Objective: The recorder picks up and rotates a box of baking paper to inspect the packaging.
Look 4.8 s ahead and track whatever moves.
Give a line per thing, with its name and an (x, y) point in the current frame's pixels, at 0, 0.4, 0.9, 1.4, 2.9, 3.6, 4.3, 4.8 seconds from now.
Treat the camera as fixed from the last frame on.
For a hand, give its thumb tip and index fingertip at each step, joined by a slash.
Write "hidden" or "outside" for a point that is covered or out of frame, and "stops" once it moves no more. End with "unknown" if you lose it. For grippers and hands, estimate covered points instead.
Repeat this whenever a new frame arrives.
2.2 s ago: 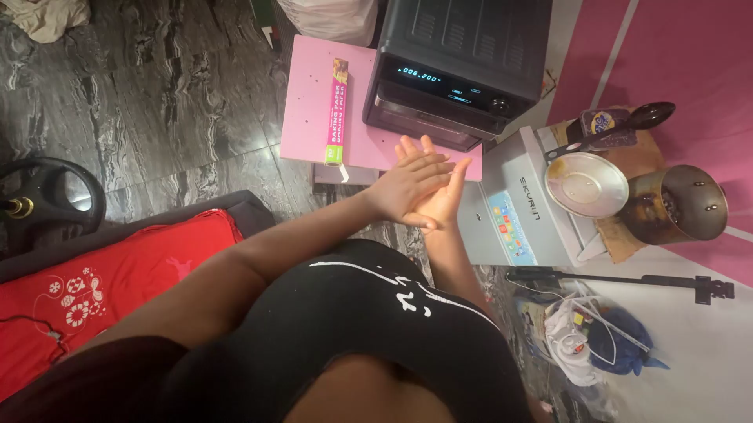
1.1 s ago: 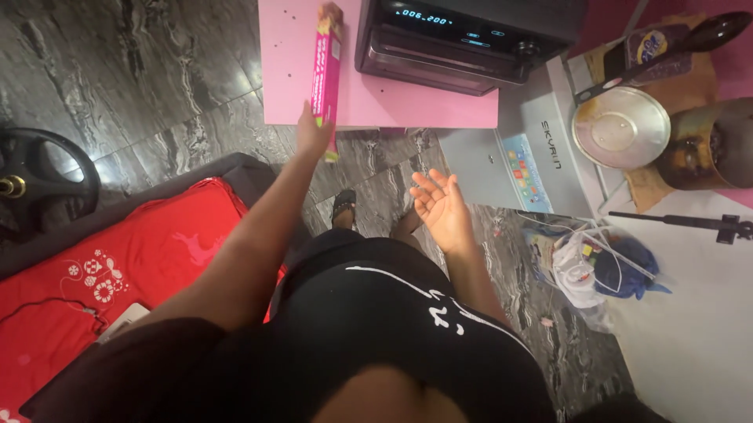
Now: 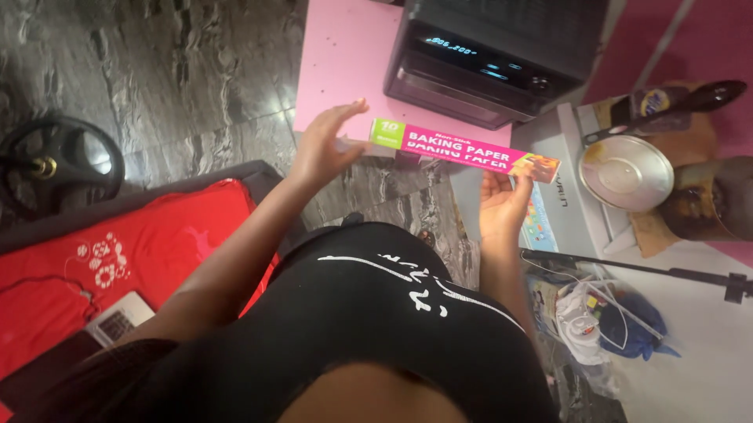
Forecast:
pink baking paper box: (462, 149) (500, 156) (503, 142) (491, 150) (495, 177) (500, 182) (499, 182) (507, 178)
left hand: (371, 151)/(364, 102) (399, 139)/(405, 106) (418, 112)/(420, 82) (413, 114)/(411, 95) (413, 170)/(406, 141) (419, 169)/(415, 149) (416, 175)/(422, 150) (422, 162)/(422, 150)
right hand: (529, 171)/(513, 163) (546, 197)/(526, 184) (555, 183)/(528, 172) (549, 185)/(522, 173) (556, 198)/(543, 174) (558, 203)/(546, 176) (557, 204)/(545, 178) (566, 207)/(554, 177)

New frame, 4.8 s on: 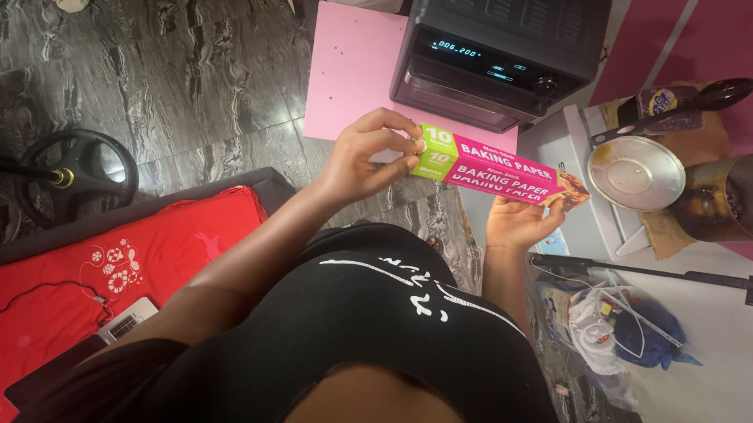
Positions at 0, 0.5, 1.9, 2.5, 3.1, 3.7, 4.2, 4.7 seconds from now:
left hand: (416, 162)/(415, 150) (410, 172)/(413, 158) (413, 166)/(408, 150) (407, 155)/(406, 132) (397, 148)/(398, 141) (398, 145)/(392, 142) (395, 139)/(386, 140) (406, 159)/(403, 149)
right hand: (564, 202)/(550, 174) (567, 202)/(555, 173) (566, 202)/(555, 174) (575, 204)/(569, 175) (581, 207)/(577, 171) (575, 205)/(566, 173) (578, 205)/(570, 172) (583, 208)/(577, 173)

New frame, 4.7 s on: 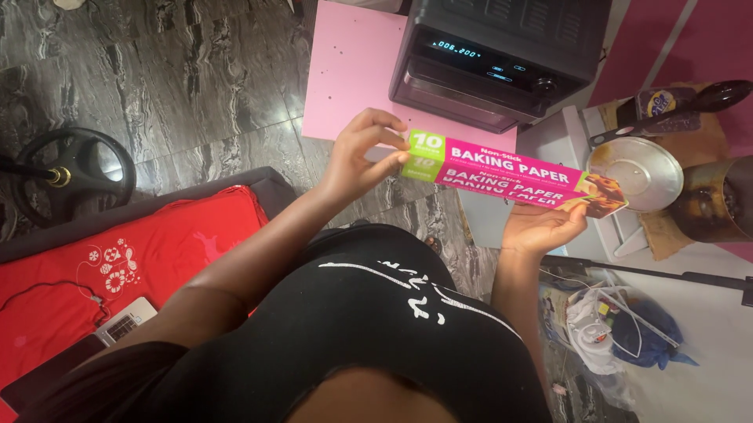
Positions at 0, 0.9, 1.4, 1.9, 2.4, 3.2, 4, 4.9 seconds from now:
pink baking paper box: (509, 173) (509, 178) (511, 175) (513, 177) (513, 175) (511, 174) (509, 169) (454, 158)
left hand: (407, 158)/(404, 147) (403, 153)/(394, 140) (404, 150)/(399, 142) (404, 158)/(403, 145) (404, 154)/(403, 144) (401, 141)/(393, 137) (405, 160)/(398, 148) (361, 131)/(361, 123)
right hand: (585, 208)/(579, 173) (589, 203)/(577, 173) (590, 202)/(578, 171) (589, 204)/(579, 173) (591, 208)/(587, 173) (587, 207)/(580, 173) (583, 207)/(575, 172) (521, 182)/(503, 167)

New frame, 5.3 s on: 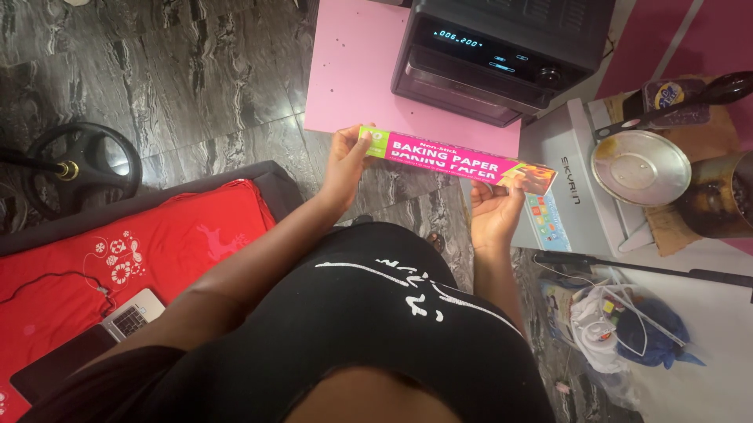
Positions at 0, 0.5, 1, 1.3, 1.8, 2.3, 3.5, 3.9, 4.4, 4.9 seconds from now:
left hand: (364, 136)/(362, 129) (359, 134)/(359, 129) (356, 132)/(359, 128) (358, 133)/(359, 124) (358, 135)/(362, 124) (360, 135)/(360, 122) (358, 135)/(359, 122) (357, 136)/(361, 122) (377, 150)/(372, 135) (383, 159)/(379, 149)

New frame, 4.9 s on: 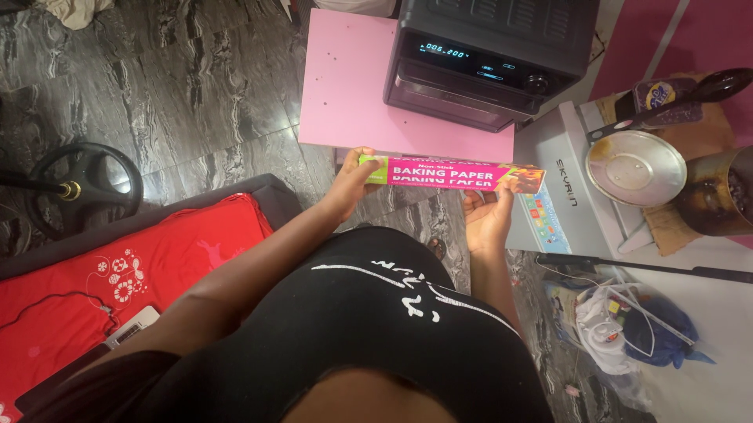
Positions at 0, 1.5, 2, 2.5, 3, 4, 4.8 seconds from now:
left hand: (377, 164)/(373, 154) (367, 153)/(371, 145) stops

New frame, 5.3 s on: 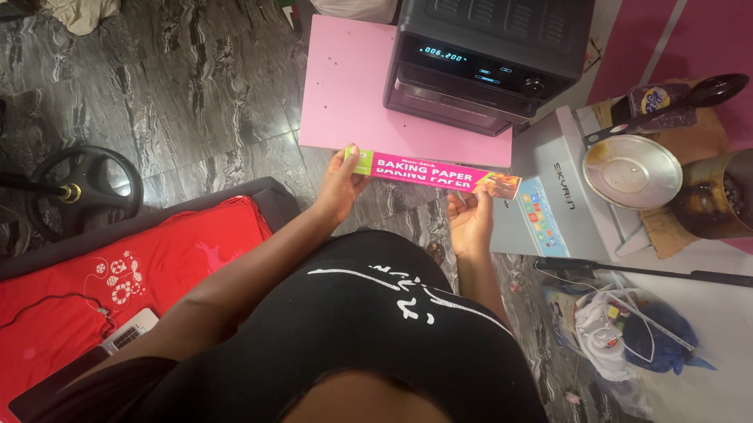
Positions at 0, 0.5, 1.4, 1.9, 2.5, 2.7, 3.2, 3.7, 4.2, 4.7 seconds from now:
left hand: (352, 152)/(353, 146) (338, 146)/(348, 142) (345, 154)/(352, 150) (346, 151)/(355, 153) (345, 150)/(355, 152) (342, 149)/(353, 150) (344, 154)/(363, 154) (361, 161)/(366, 158) (354, 158)/(359, 156) (352, 160)/(355, 153)
right hand: (486, 187)/(474, 182) (477, 185)/(469, 182) (482, 185)/(475, 181) (484, 185)/(476, 181) (482, 185)/(475, 182) (482, 184)/(476, 181) (498, 183)/(486, 178) (499, 182)/(488, 176) (529, 180)/(505, 169) (528, 178)/(511, 172)

